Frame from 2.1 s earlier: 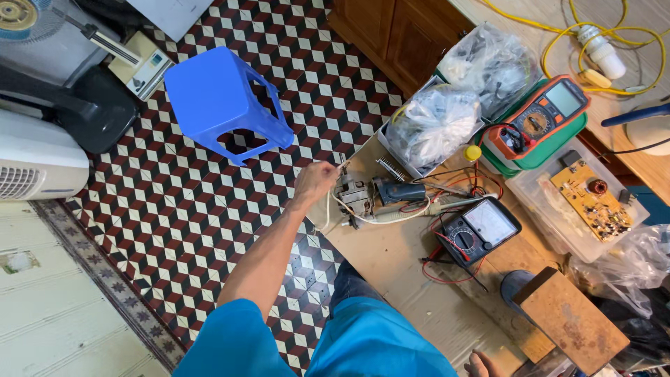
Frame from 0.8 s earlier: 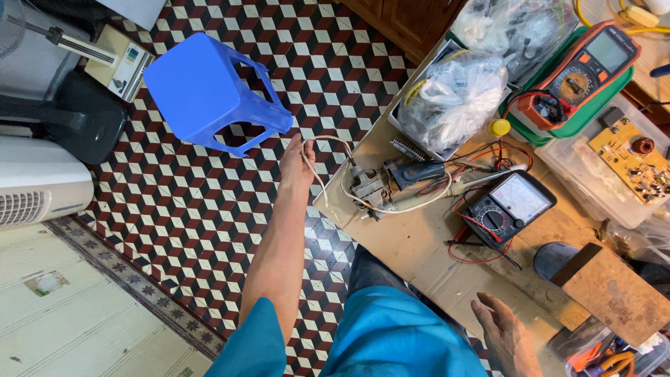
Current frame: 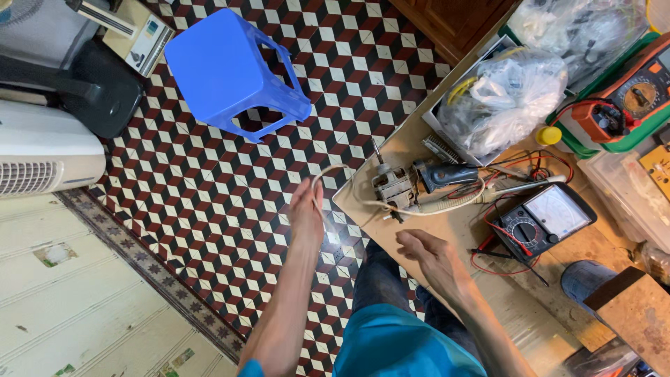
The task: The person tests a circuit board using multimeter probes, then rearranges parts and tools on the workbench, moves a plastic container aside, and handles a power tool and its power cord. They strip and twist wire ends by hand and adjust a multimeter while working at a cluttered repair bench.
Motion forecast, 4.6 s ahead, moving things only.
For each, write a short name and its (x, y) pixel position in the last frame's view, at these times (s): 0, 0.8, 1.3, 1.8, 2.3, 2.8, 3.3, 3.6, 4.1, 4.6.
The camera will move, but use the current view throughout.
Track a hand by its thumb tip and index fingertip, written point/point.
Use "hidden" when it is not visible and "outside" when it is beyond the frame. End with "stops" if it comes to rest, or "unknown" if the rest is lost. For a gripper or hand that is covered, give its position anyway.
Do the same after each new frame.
fan motor with dark blue neck: (408, 184) (380, 172) (354, 180) (344, 199) (298, 209) (474, 228) (528, 214) (530, 220) (581, 248) (581, 248)
white motor power cord: (319, 176) (515, 299) (496, 324) (438, 290) (438, 290) (438, 290) (438, 314) (450, 357) outside outside
black analog multimeter: (543, 221) (543, 221) (543, 221) (525, 217) (472, 217) (451, 183) stops
left hand: (308, 182)/(308, 174) (389, 179)/(352, 181) (346, 185)/(334, 164) (343, 213)/(302, 165) (299, 227)/(251, 168) (434, 234)/(449, 150) (500, 216)/(526, 167) (497, 217)/(531, 175) (583, 218)/(594, 165) outside
right hand: (406, 234)/(400, 234) (533, 376)/(529, 351) outside (473, 230)/(480, 233) (437, 226)/(438, 215) (440, 239)/(412, 245) (434, 336)/(429, 325) outside outside outside

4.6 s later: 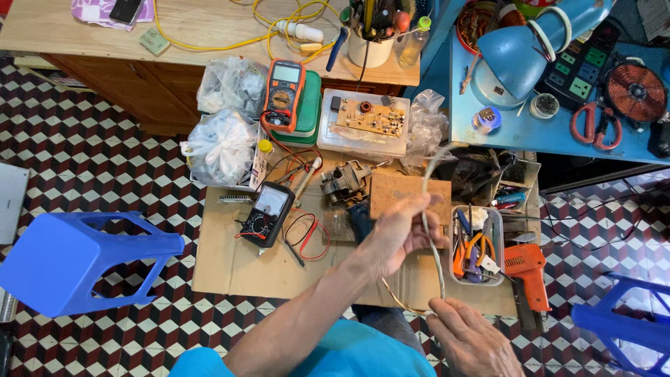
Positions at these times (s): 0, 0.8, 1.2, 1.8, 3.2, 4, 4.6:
white motor power cord: (440, 278) (411, 290) (411, 297) (408, 284) (409, 286) stops
left hand: (422, 193)/(441, 198) (411, 219)/(417, 227) (400, 233)/(405, 231) (393, 229)/(396, 229) (400, 234)/(401, 235) (402, 234)/(401, 229) (398, 233)/(398, 235)
right hand: (445, 340)/(436, 318) (411, 201)/(404, 198) (415, 210)/(409, 209) (414, 224)/(408, 224) (420, 227)/(412, 216) (426, 225)/(425, 219) (400, 236)/(395, 223)

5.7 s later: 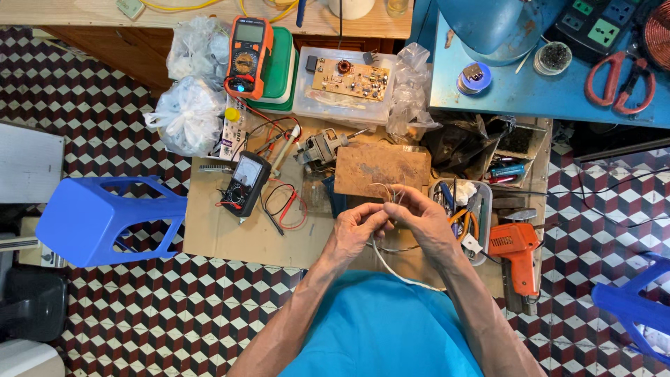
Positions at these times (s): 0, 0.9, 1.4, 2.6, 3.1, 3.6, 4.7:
left hand: (383, 213)/(390, 210) (384, 215)/(394, 214) (386, 215)/(396, 214) (382, 212)/(387, 208) (375, 211)/(378, 207) (377, 204)/(378, 208) (385, 197)/(382, 198)
right hand: (393, 206)/(391, 195) (410, 197)/(399, 195) (415, 196)/(404, 194) (411, 198)/(406, 197) (408, 202)/(403, 201) (409, 203)/(404, 203) (403, 194)/(401, 193)

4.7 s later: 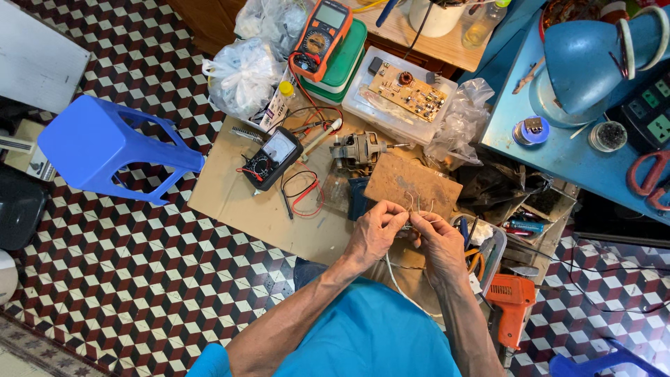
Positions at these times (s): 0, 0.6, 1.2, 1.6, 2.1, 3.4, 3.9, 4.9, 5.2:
white motor power cord: (394, 279) (397, 259) (390, 247) (381, 261) (392, 266) (421, 160) (363, 231) stops
orange digital multimeter: (319, 39) (319, 39) (319, 39) (319, 39) (319, 39) (319, 39) (319, 39) (345, 60) (340, 54)
left hand: (403, 215)/(398, 215) (405, 206)/(409, 210) (395, 194)/(399, 191) (376, 217)/(382, 209) (384, 212)/(391, 204) (424, 167)/(425, 160) (372, 182)/(370, 171) (346, 77)/(330, 63) (358, 111)/(336, 74)
right hand: (419, 217)/(416, 216) (429, 209)/(427, 203) (413, 189)/(406, 189) (396, 201)/(390, 202) (417, 251)/(410, 245) (342, 247)/(340, 240) (419, 218)/(420, 202) (353, 128)/(360, 122) (348, 84)/(354, 77)

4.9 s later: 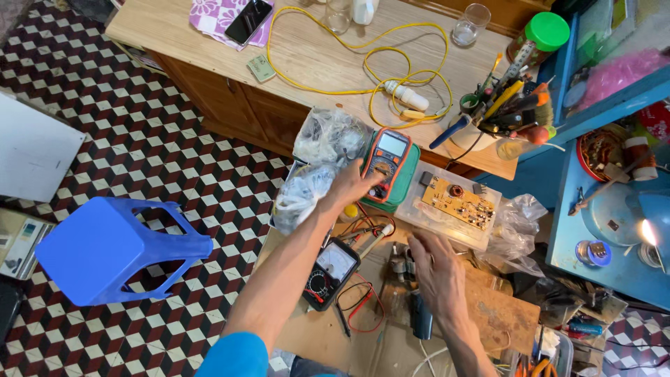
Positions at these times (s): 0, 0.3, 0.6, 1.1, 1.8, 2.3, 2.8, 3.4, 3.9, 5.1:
orange digital multimeter: (384, 164) (391, 169) (394, 171) (397, 174) (392, 173) (391, 172) (391, 174) (385, 172) stops
red and black test leads: (366, 222) (366, 222) (366, 222) (366, 222) (366, 222) (366, 222) (366, 222) (366, 222) (369, 220) (403, 209)
left hand: (379, 174)/(359, 158) (401, 212)/(373, 174) (410, 226)/(377, 178) (401, 227)/(375, 186) (403, 230)/(375, 180) (398, 227)/(373, 177) (397, 228)/(372, 178) (353, 243)/(345, 218) (357, 214)/(344, 192) (378, 188)/(387, 194)
right hand: (415, 245)/(417, 235) (391, 189)/(395, 181) (401, 194)/(407, 189) (402, 191)/(409, 202) (399, 195)/(407, 194) (401, 198)/(397, 189) (397, 198)/(392, 190) (415, 311)/(420, 299) (391, 349)/(393, 339) (416, 220)/(414, 220)

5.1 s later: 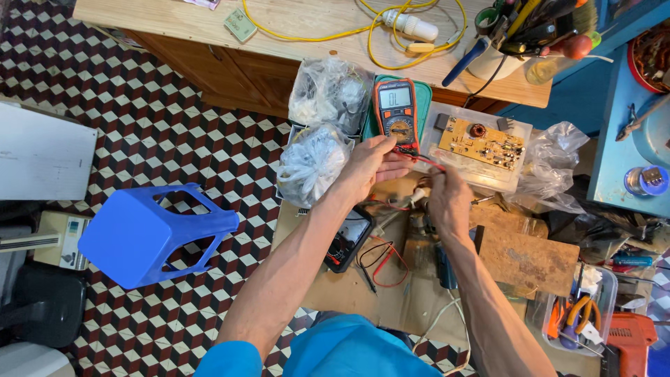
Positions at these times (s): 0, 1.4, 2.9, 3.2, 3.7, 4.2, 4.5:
red and black test leads: (419, 159) (423, 180) (437, 273) (475, 304) (499, 333) (522, 366) (529, 351)
left hand: (390, 140)/(401, 144) (406, 203)/(415, 202) (302, 90)/(321, 94) (392, 168)/(401, 163) (444, 229)/(443, 230) (431, 248)/(424, 253) (424, 245)/(419, 246)
right hand: (436, 168)/(434, 168) (451, 134)/(436, 147) (539, 355)/(525, 324) outside (468, 325)/(460, 313) (437, 292)/(436, 270) (434, 284)/(436, 266)

